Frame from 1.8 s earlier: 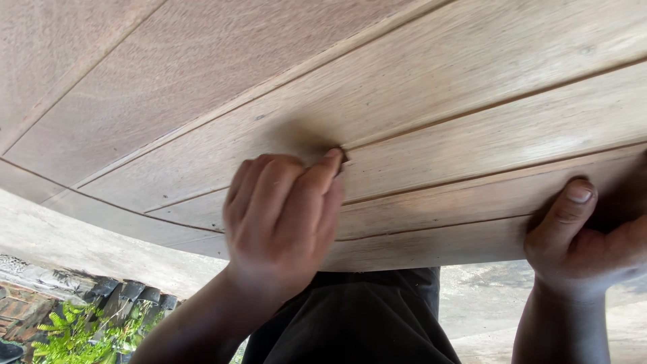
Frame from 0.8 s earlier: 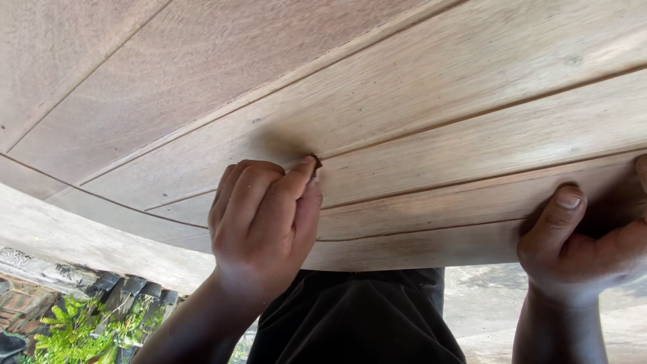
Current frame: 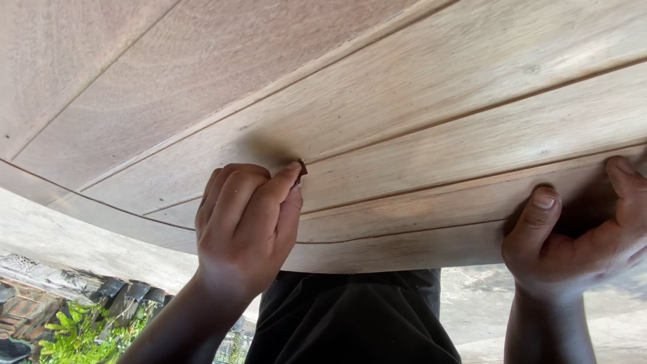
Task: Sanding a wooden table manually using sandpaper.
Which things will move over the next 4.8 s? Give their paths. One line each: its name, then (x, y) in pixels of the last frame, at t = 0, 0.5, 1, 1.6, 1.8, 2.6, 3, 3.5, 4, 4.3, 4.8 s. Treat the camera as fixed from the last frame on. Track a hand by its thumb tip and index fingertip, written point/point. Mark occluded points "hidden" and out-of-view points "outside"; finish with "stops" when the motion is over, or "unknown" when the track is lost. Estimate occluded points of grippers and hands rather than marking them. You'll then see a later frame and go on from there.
folded reddish-brown sandpaper: (301, 171) (329, 166) (413, 143) (415, 150) (398, 152) (380, 150) (393, 144) (395, 144) (432, 132) (598, 80) (601, 72)
left hand: (303, 172)/(297, 171) (328, 164)/(325, 166) (396, 150)/(402, 146) (395, 152)/(401, 150) (391, 157)/(400, 151) (368, 152)/(383, 146) (382, 148)/(394, 142) (384, 148)/(403, 137) (420, 134)/(437, 126) (547, 72)/(556, 89) (557, 66)/(566, 82)
right hand: (549, 192)/(618, 164) (542, 193)/(597, 168) (551, 188)/(605, 166) (546, 182)/(608, 165) (542, 187)/(600, 163) (537, 181)/(591, 163) (536, 183)/(592, 167) (537, 181)/(590, 162) (529, 181)/(581, 162) (520, 182)/(572, 160) (489, 181)/(551, 181)

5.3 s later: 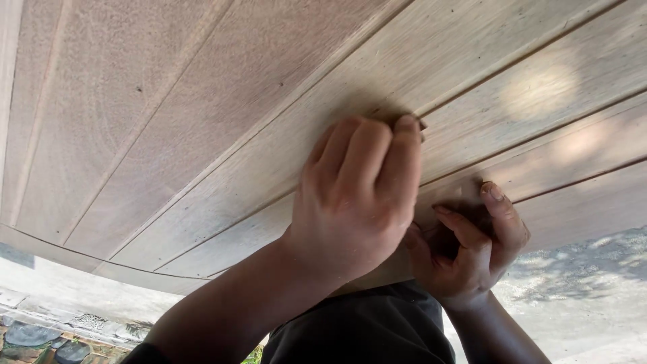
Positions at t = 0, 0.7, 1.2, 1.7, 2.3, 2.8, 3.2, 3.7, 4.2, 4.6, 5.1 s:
folded reddish-brown sandpaper: (421, 127) (370, 157) (393, 145) (432, 115) (404, 128) (481, 93) outside (578, 15) (570, 29) outside (510, 70)
left hand: (386, 131)/(394, 132) (354, 156)/(358, 162) (376, 152)/(386, 147) (412, 122)/(425, 119) (392, 137)/(408, 122) (458, 101)/(485, 86) (602, 5)/(631, 17) (540, 22)/(554, 36) (527, 47)/(558, 47) outside/(630, 8) (517, 54)/(558, 57)
right hand: (407, 214)/(446, 213) (400, 217)/(438, 219) (385, 220)/(413, 224) (392, 213)/(409, 215) (382, 218)/(399, 219) (383, 223)/(401, 205) (383, 233)/(398, 216) (382, 236)/(392, 216) (389, 230)/(400, 210) stops

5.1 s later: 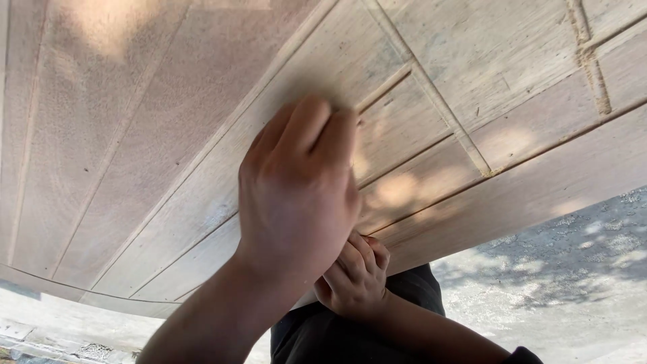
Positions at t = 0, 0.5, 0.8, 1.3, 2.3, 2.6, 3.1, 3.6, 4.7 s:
folded reddish-brown sandpaper: (336, 139) (289, 183) (236, 272) (239, 299) (172, 261) (158, 267) (172, 329) (228, 291) (162, 319)
left hand: (333, 130)/(350, 135) (276, 191)/(284, 182) (252, 260)/(245, 253) (260, 293)/(241, 281) (172, 254)/(161, 237) (157, 260)/(144, 245) (169, 321)/(156, 315) (228, 293)/(235, 286) (159, 303)/(172, 301)
right hand: (313, 259)/(316, 243) (305, 257)/(316, 244) (313, 267)/(333, 261) (318, 268)/(337, 271) (259, 165)/(280, 131) (159, 201)/(161, 175) (180, 220)/(148, 217) (165, 234)/(129, 229) (157, 333)/(142, 334)

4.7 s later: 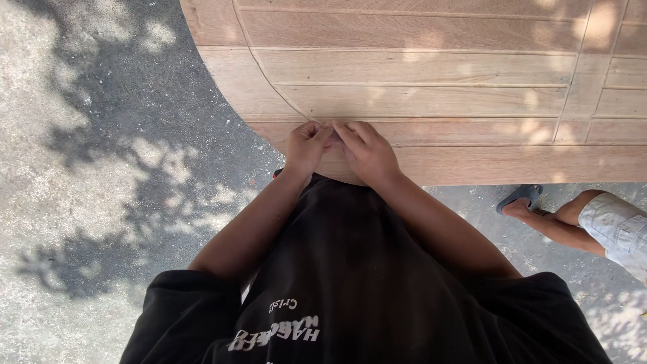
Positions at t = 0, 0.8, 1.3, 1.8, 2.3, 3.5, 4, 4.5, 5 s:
folded reddish-brown sandpaper: (334, 135) (351, 70) (350, 65) (348, 70) (341, 72) (350, 71) (339, 70) (358, 86) (372, 119)
left hand: (327, 125)/(331, 134) (300, 81)/(284, 66) (299, 81)/(283, 65) stops
right hand: (342, 138)/(337, 128) (358, 63)/(355, 68) (354, 62)/(351, 64) (351, 63)/(345, 65) (347, 68)/(342, 68) (354, 68)/(345, 68) (345, 68)/(339, 70) (367, 73)/(368, 63) (387, 123)/(387, 110)

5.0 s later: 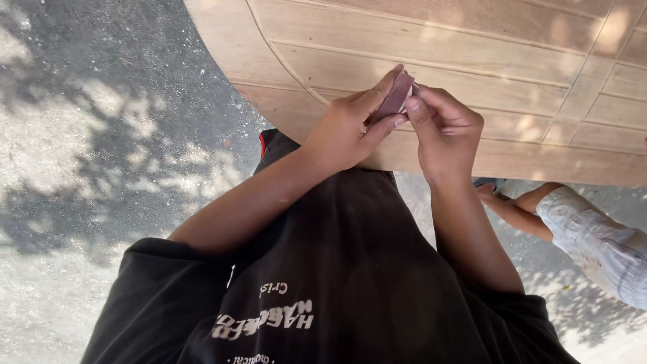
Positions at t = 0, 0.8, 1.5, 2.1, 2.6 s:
folded reddish-brown sandpaper: (393, 98) (411, 125) (414, 126) (414, 105) (411, 129)
left hand: (398, 125)/(397, 69) (410, 113)/(421, 99) (408, 116)/(410, 109) (410, 117)/(413, 72) (403, 105)/(408, 106)
right hand: (410, 105)/(413, 90) (434, 109)/(429, 105) (433, 114)/(426, 106) (406, 132)/(423, 117) (418, 122)/(437, 102)

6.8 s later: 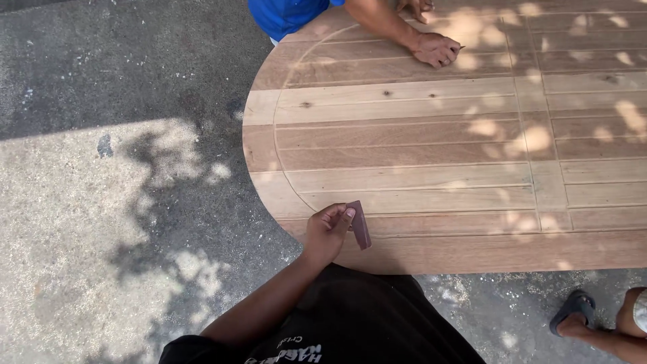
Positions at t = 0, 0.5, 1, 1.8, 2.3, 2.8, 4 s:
folded reddish-brown sandpaper: (359, 223) (383, 241) (382, 230) (379, 225) (382, 216) (361, 173) (347, 170)
left hand: (348, 212)/(354, 216) (374, 224)/(374, 221) (371, 216)/(371, 216) (369, 225)/(369, 223) (375, 229)/(375, 231) (315, 194)/(300, 187) (290, 180)/(271, 175)

